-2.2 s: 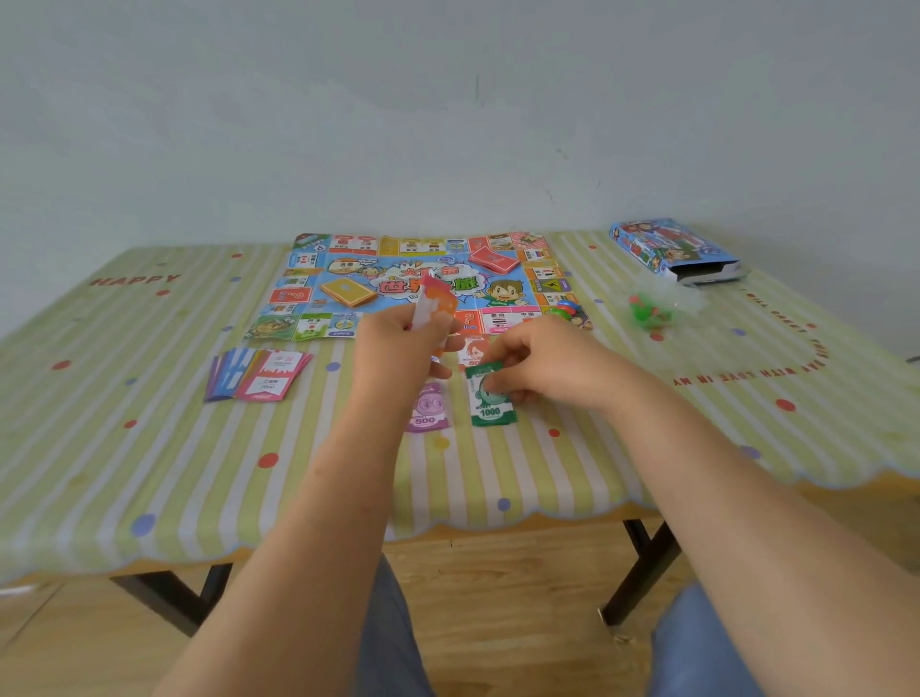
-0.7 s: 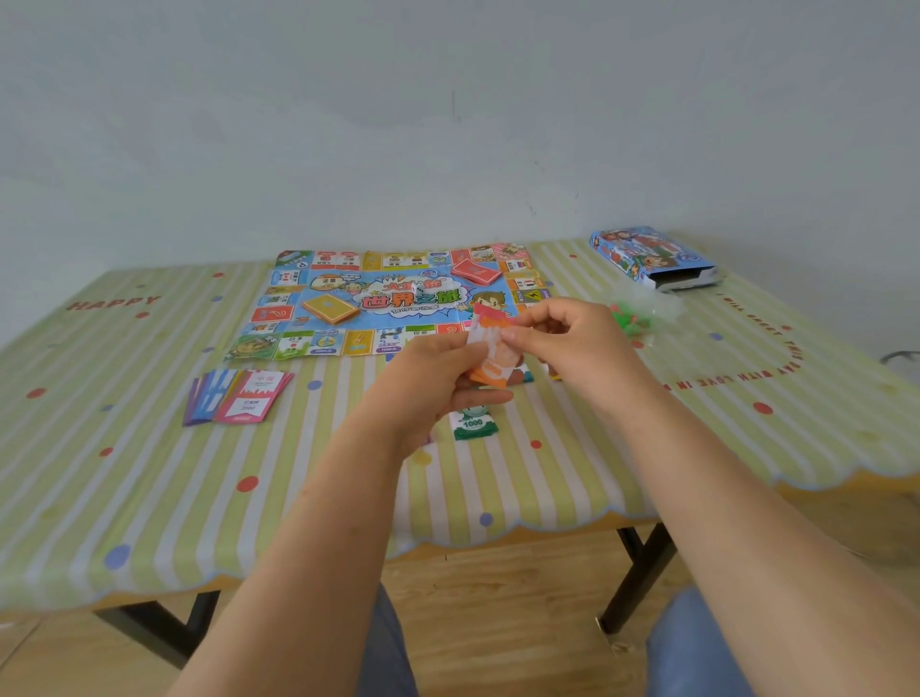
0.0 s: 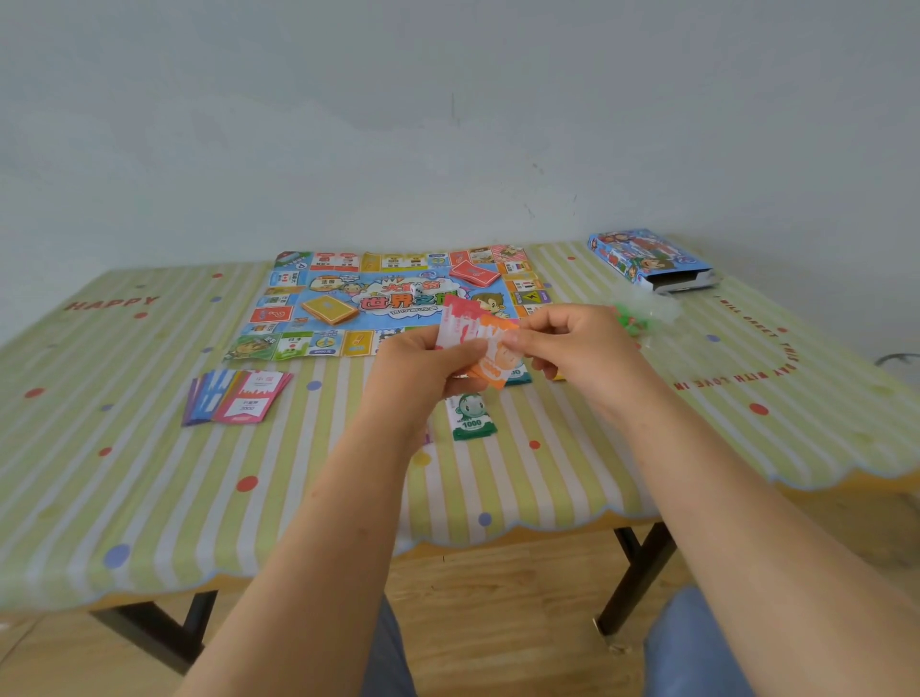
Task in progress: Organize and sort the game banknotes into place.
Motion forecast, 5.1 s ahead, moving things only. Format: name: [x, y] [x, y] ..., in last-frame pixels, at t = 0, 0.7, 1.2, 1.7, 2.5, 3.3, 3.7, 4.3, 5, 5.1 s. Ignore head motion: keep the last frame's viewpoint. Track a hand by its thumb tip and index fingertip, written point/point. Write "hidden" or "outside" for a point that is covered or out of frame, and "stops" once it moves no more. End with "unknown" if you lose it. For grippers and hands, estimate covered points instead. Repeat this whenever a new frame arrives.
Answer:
orange 2000 banknotes: [492, 354] [506, 354] [513, 377] [519, 377] [528, 410] [542, 416] stops
pink 5000 banknotes: [460, 325] [461, 325] [482, 335] [486, 335] [464, 339] [511, 341] [536, 347] [574, 364] [578, 368] [585, 368]
left hand: [483, 344]/[484, 342] [487, 345]/[479, 337] [490, 361]/[499, 354] [498, 363]/[500, 360] [478, 354]/[478, 352] [520, 347]/[525, 345] [546, 343]/[547, 361] [554, 353]/[566, 353] [565, 352]/[569, 358] [567, 354]/[573, 360]
right hand: [504, 336]/[509, 339] [513, 343]/[519, 338] [504, 373]/[511, 361] [516, 364]/[515, 355] [524, 398]/[517, 388] [530, 332]/[522, 310] [553, 340]/[552, 328] [593, 355]/[584, 343] [589, 365]/[576, 352] [597, 363]/[581, 351]

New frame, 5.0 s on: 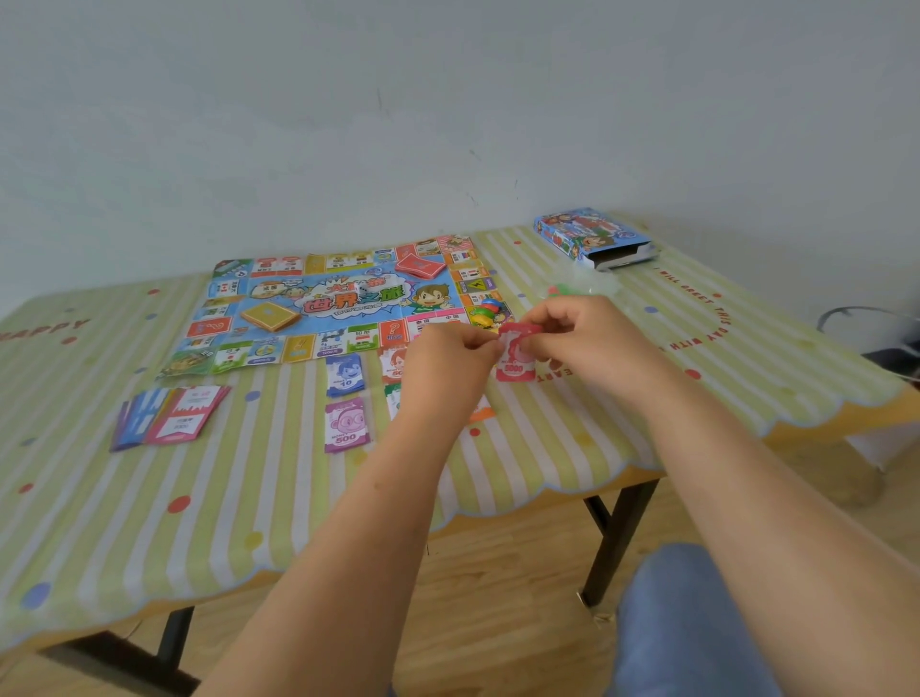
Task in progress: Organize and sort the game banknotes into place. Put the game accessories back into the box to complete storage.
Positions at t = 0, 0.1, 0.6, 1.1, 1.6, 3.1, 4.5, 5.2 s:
pink 5000 banknotes: [515, 352] [521, 351] [522, 387] stops
small clear zip bag: [584, 282] [584, 282] [584, 282] [584, 282] [584, 282] [620, 292] [601, 245] [578, 277]
green and red game pieces: [561, 292] [561, 292] [561, 292] [561, 292] [561, 292] [609, 308] [585, 271] [560, 296]
left hand: [498, 337]/[503, 343] [500, 339]/[506, 345] [494, 363]/[498, 359] [508, 382]/[508, 374] [519, 323]/[530, 320] [592, 286]/[577, 288] [570, 271]/[571, 261] [544, 294]/[551, 277]
right hand: [523, 348]/[509, 336] [529, 345]/[513, 335] [521, 383]/[515, 361] [515, 382]/[511, 361] [588, 287]/[580, 289] [638, 280]/[636, 264] [660, 305]/[648, 299] [611, 256]/[607, 272]

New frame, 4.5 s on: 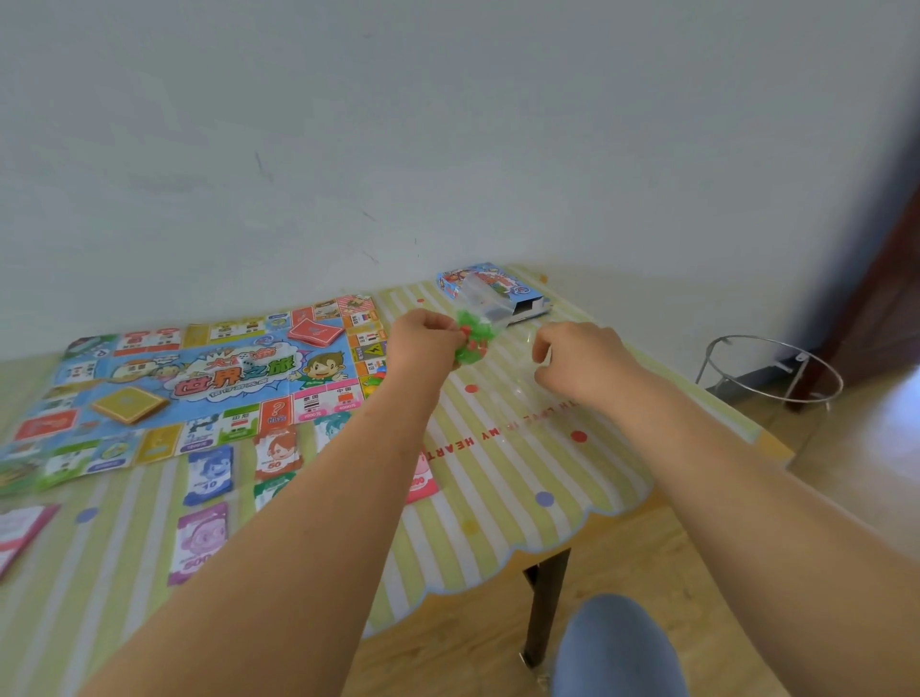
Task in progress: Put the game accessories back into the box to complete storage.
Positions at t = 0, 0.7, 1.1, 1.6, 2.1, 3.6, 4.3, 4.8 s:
small clear zip bag: [479, 316] [453, 352] [440, 373] [438, 377] [435, 376] [421, 304] [447, 293] [448, 303]
green and red game pieces: [471, 338] [445, 368] [447, 381] [448, 388] [447, 385] [443, 317] [464, 309] [463, 315]
left hand: [457, 338]/[456, 329] [431, 365]/[436, 347] [418, 350]/[417, 343] [436, 338]/[435, 350] [435, 346]/[439, 354] [402, 306]/[410, 311] [410, 302]/[414, 305] [404, 311]/[410, 309]
right hand: [546, 367]/[536, 361] [489, 326]/[488, 341] [461, 347]/[457, 353] [448, 356]/[445, 358] [441, 365]/[445, 358] [426, 331]/[449, 312] [474, 303]/[476, 294] [469, 300]/[474, 302]

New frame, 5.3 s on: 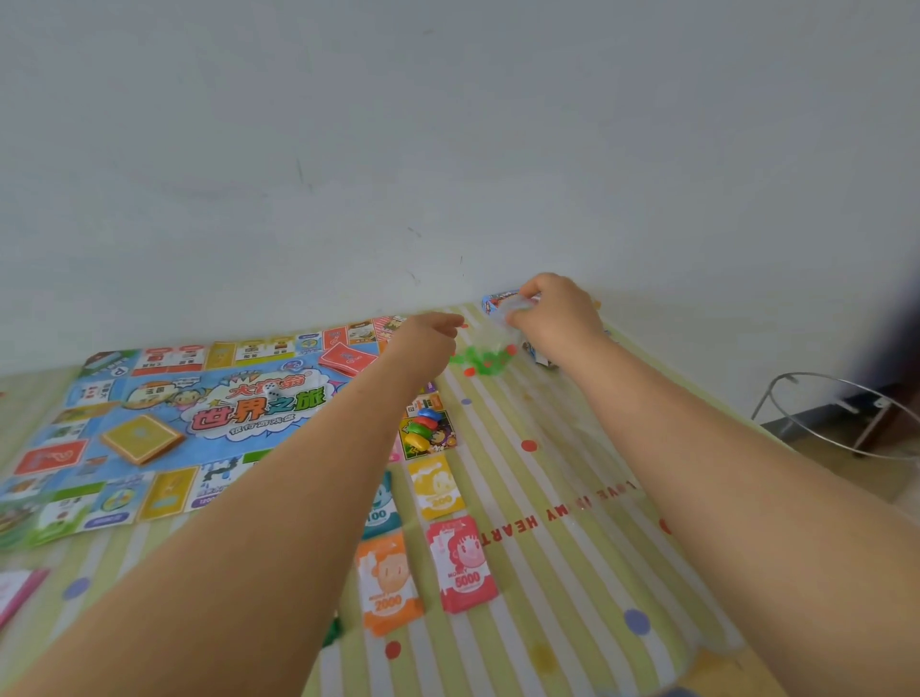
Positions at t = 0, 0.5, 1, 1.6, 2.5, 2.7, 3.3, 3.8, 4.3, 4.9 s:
small clear zip bag: [490, 333] [488, 324] [485, 309] [485, 304] [486, 317] [501, 318] [520, 327] [573, 381] [576, 398] [600, 433]
left hand: [438, 347]/[460, 319] [447, 350]/[462, 318] [440, 351]/[454, 323] [440, 334]/[440, 297] [449, 261]/[450, 280] [454, 269]/[453, 285] [459, 333]/[455, 314] [536, 370]/[537, 379] [547, 395]/[546, 400] [575, 416]/[577, 420]
right hand: [523, 304]/[520, 295] [504, 290]/[509, 272] [493, 286]/[492, 265] [513, 299]/[493, 270] [495, 276]/[497, 279] [503, 274]/[501, 276] [563, 325]/[556, 298] [609, 354]/[584, 345] [601, 361]/[588, 355] [610, 402]/[597, 405]

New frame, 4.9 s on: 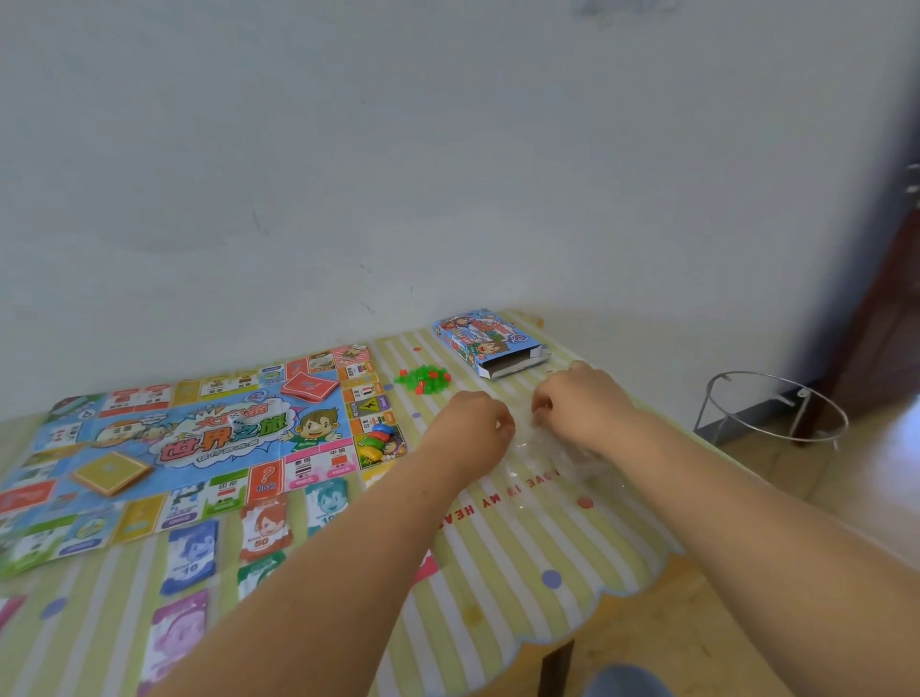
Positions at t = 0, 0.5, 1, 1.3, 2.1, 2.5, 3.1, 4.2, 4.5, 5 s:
small clear zip bag: [529, 431] [528, 420] [528, 420] [528, 420] [528, 420] [528, 420] hidden [508, 400] [457, 385] [422, 411]
blue game box: [487, 341] [481, 336] [478, 335] [476, 328] [455, 298] [401, 317] [387, 346] [340, 352] [329, 349] [326, 351]
left hand: [507, 418]/[512, 423] [463, 370]/[476, 356] [446, 369]/[463, 355] [444, 365]/[458, 355] [442, 313]/[445, 332] [404, 343]/[404, 354] [383, 369]/[390, 374] [348, 378]/[349, 396] [338, 373]/[343, 387] [336, 373]/[339, 390]
right hand: [539, 404]/[530, 408] [529, 360]/[509, 352] [527, 365]/[514, 369] [528, 342]/[512, 344] [540, 330]/[516, 332] [504, 307]/[500, 290] [449, 337]/[455, 339] [486, 432]/[538, 375] [442, 421]/[481, 349] [421, 461]/[441, 373]

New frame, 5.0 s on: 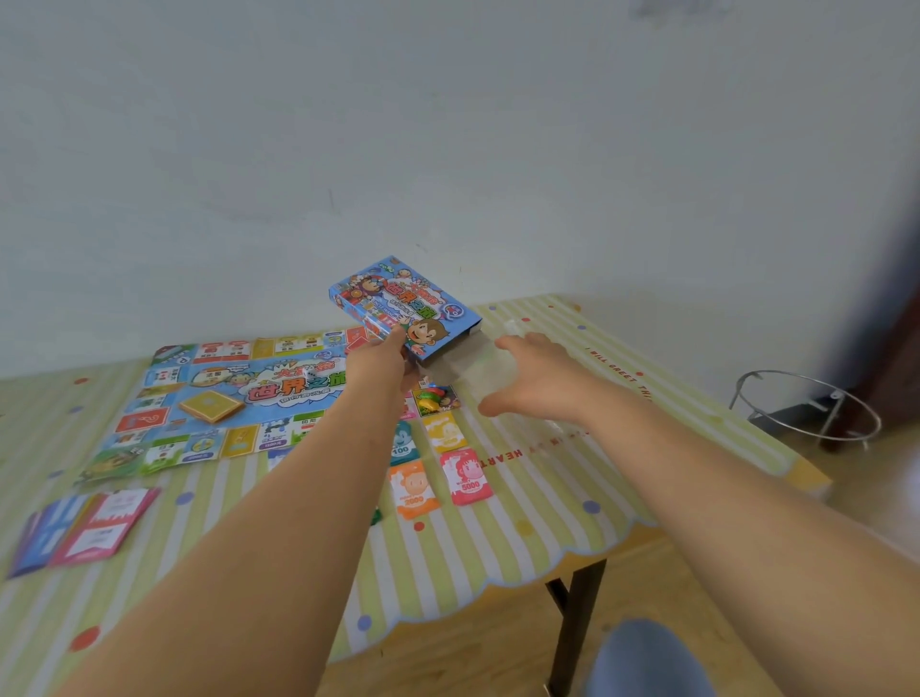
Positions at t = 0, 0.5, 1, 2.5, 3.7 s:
blue game box: [404, 308] [416, 310] [428, 319] [407, 306] [460, 315]
clear plastic wrapper: hidden hidden hidden [510, 366] [531, 343]
left hand: [405, 331]/[408, 346] [415, 333]/[421, 345] [427, 339]/[434, 353] [411, 330]/[418, 345] [467, 333]/[473, 346]
right hand: [479, 407]/[496, 336] [470, 414]/[480, 346] [455, 410]/[474, 345] [552, 346]/[549, 353] [563, 333]/[555, 318]

